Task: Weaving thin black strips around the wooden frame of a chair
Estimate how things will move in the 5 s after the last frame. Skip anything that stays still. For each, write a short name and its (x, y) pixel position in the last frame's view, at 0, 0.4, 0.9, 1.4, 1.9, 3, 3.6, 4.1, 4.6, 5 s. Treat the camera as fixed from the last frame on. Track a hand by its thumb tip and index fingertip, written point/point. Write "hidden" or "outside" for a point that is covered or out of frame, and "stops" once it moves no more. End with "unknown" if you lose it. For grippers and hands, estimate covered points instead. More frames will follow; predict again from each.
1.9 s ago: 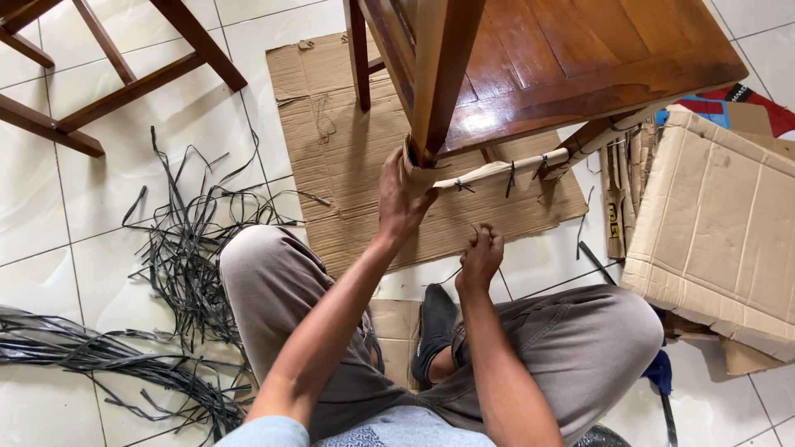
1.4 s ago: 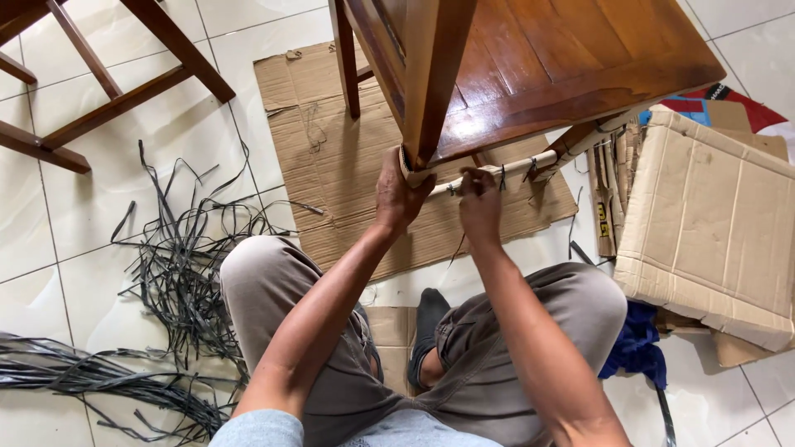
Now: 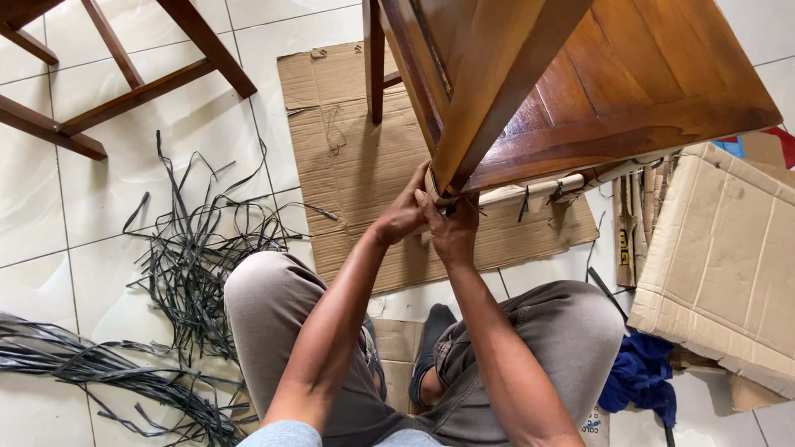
thin black strip: (435, 196) (430, 185) (400, 163) (413, 212) (416, 211) (429, 221) (419, 231) (417, 232) (415, 242) (416, 231)
folded cardboard sleeve: (434, 190) (431, 188) (429, 191) (425, 191) (422, 196) (416, 206) stops
left hand: (439, 211)/(437, 158) (421, 170)/(434, 152) (416, 158)/(415, 150) (413, 197)/(414, 199) (415, 204)/(416, 203) (430, 214)/(428, 211) (416, 220)/(415, 218) (417, 237)/(415, 234) stops
right hand: (414, 196)/(438, 180) (417, 196)/(432, 189) (417, 195)/(430, 192) (419, 196)/(432, 185) (410, 200)/(445, 191) (431, 239)/(425, 231) (420, 245)/(411, 240) (408, 256)/(407, 252) (423, 249)/(416, 252) (413, 219)/(421, 217)

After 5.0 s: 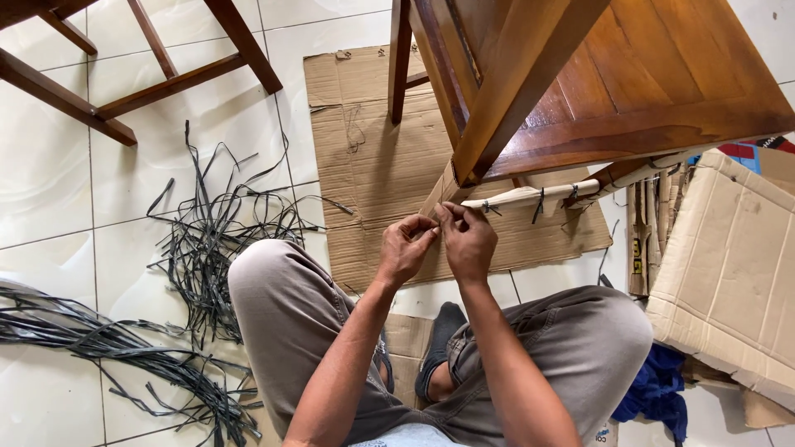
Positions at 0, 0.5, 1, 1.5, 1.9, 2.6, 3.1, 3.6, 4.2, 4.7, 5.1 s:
left hand: (438, 233)/(440, 229) (435, 233)/(439, 221) (443, 235)/(443, 223) (442, 231)/(441, 226) (443, 225)/(444, 224) (416, 191)/(443, 205) (426, 194)/(440, 205) (438, 207)/(444, 203) (441, 213)/(441, 203) (442, 212)/(441, 204) (441, 213)/(443, 211)
right hand: (437, 209)/(444, 208) (440, 210)/(443, 213) (445, 222)/(445, 229) (453, 225)/(446, 213) (446, 224)/(441, 217) (448, 217)/(448, 218) (445, 214)/(450, 215) (445, 218)/(444, 218) stops

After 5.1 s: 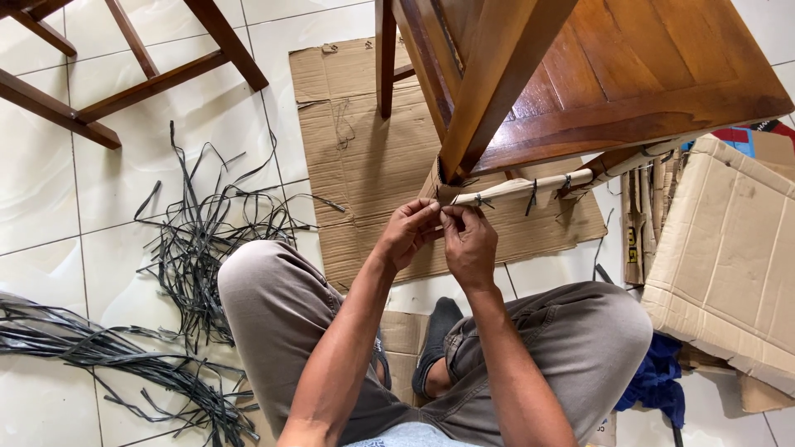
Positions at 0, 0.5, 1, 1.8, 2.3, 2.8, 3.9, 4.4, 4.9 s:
thin black strip: (441, 205) (436, 197) (442, 189) (447, 187) (443, 189) (444, 186) (439, 193) (445, 189) (448, 185)
left hand: (435, 207)/(437, 204) (418, 183)/(419, 185) (428, 168)/(427, 170) (424, 158)/(422, 162) (424, 156)/(425, 159) (425, 158)/(424, 158) (432, 196)/(432, 195) (445, 191)/(444, 190) (434, 189)/(446, 186)
right hand: (441, 214)/(442, 214) (461, 205)/(463, 204) (452, 207)/(457, 188) (465, 197)/(465, 185) (465, 207)/(462, 199) (456, 192)/(454, 197) (448, 197)/(446, 187) (450, 205)/(439, 193) (443, 195)/(441, 196)

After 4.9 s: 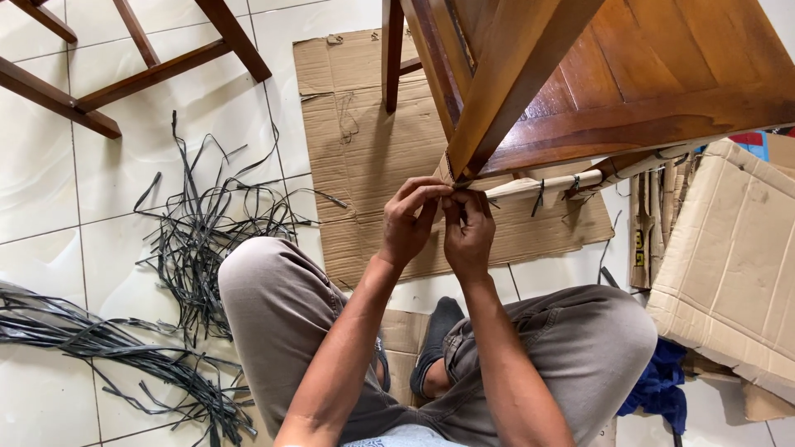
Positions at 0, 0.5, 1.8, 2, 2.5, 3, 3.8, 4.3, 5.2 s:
right hand: (448, 199)/(446, 200) (452, 200)/(452, 200) (455, 202)/(451, 195) (455, 204)/(450, 196) (451, 205)/(449, 199) (449, 205)/(448, 200) (458, 208)/(460, 208) (458, 212)/(459, 213) (452, 224)/(448, 230)

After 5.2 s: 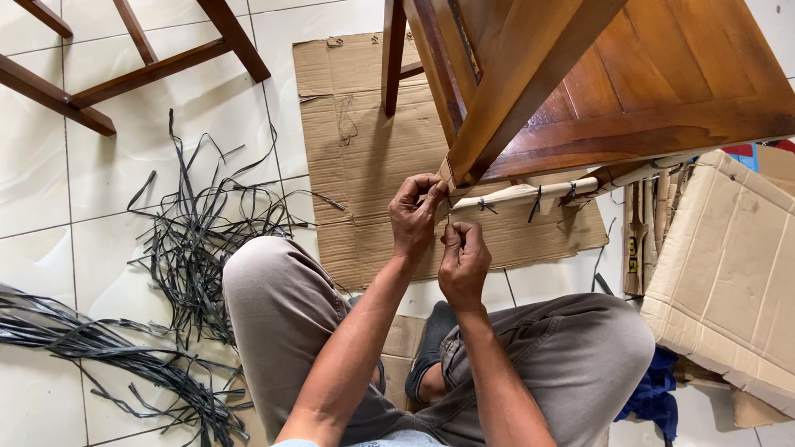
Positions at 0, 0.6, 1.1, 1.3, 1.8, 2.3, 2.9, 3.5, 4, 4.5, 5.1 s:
thin black strip: (448, 201) (446, 205) (438, 179) stops
left hand: (443, 183)/(442, 184) (441, 184)/(440, 184) (421, 186)/(420, 181) (404, 191)/(404, 187) (349, 217)/(348, 213) (307, 257)/(306, 255) (261, 267)/(246, 262) (220, 250)/(217, 246) (144, 240)/(137, 242) (262, 249)/(263, 250) (238, 212)/(231, 210)
right hand: (451, 226)/(448, 233) (443, 233)/(440, 239) (415, 247)/(412, 245) (400, 251)/(398, 250) (357, 265)/(357, 266) (312, 296)/(313, 295) (305, 297)/(310, 297) (318, 293)/(321, 293) (314, 293)/(317, 292) (314, 292)/(317, 292) (322, 295)/(325, 296)

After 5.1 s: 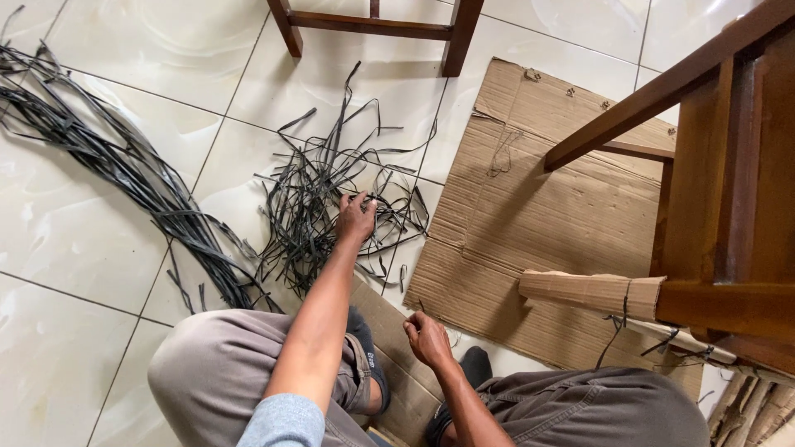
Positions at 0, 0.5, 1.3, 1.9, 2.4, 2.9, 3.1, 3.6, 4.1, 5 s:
thin black strip: hidden (362, 206) (452, 269) (521, 348) (572, 351) (581, 293) (568, 289) (549, 327) (540, 331) (554, 321)
left hand: (375, 203)/(367, 195) (358, 205)/(356, 202) (455, 289)/(460, 286) (497, 349)/(504, 345) (575, 289)/(589, 275) (580, 287)/(592, 283) (562, 287)/(566, 283) (546, 318)/(546, 317) (547, 328)/(547, 325) (545, 322)/(555, 312)
right hand: (408, 326)/(408, 326) (410, 322)/(409, 322) (482, 274)/(464, 271) (565, 315)/(563, 312) (621, 311)/(615, 312) (599, 316)/(594, 319) (603, 318)/(596, 322) (560, 331)/(548, 334) (529, 346)/(525, 339) (558, 325)/(558, 329)

